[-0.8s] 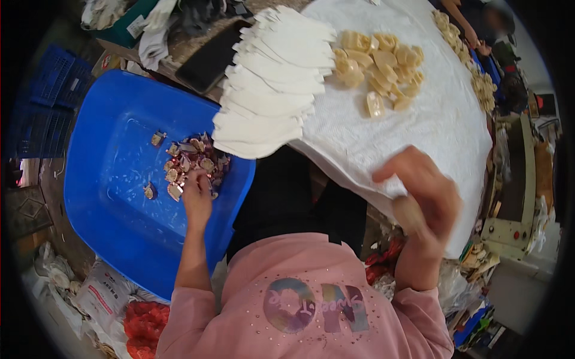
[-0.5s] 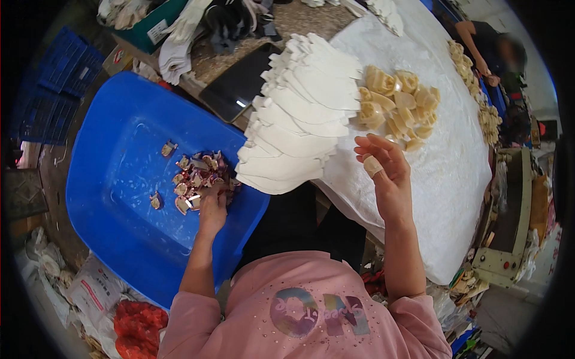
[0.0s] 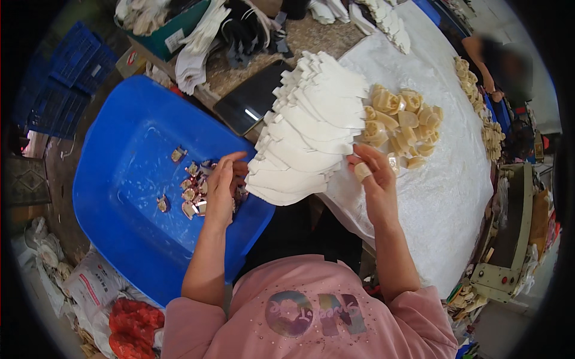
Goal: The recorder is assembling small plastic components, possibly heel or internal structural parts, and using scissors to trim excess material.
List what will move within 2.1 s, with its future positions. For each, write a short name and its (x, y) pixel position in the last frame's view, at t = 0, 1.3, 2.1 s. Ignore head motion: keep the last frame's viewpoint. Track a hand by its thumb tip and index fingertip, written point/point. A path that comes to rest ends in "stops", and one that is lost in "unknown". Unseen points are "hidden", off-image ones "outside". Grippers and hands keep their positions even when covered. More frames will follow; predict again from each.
fanned stack of white cut pieces: (307, 127) (272, 110) (281, 106)
left hand: (231, 161)/(244, 156) (220, 149)/(207, 125) (374, 166)/(395, 127)
right hand: (358, 166)/(359, 147) (291, 150)/(292, 131) (434, 121)/(439, 111)

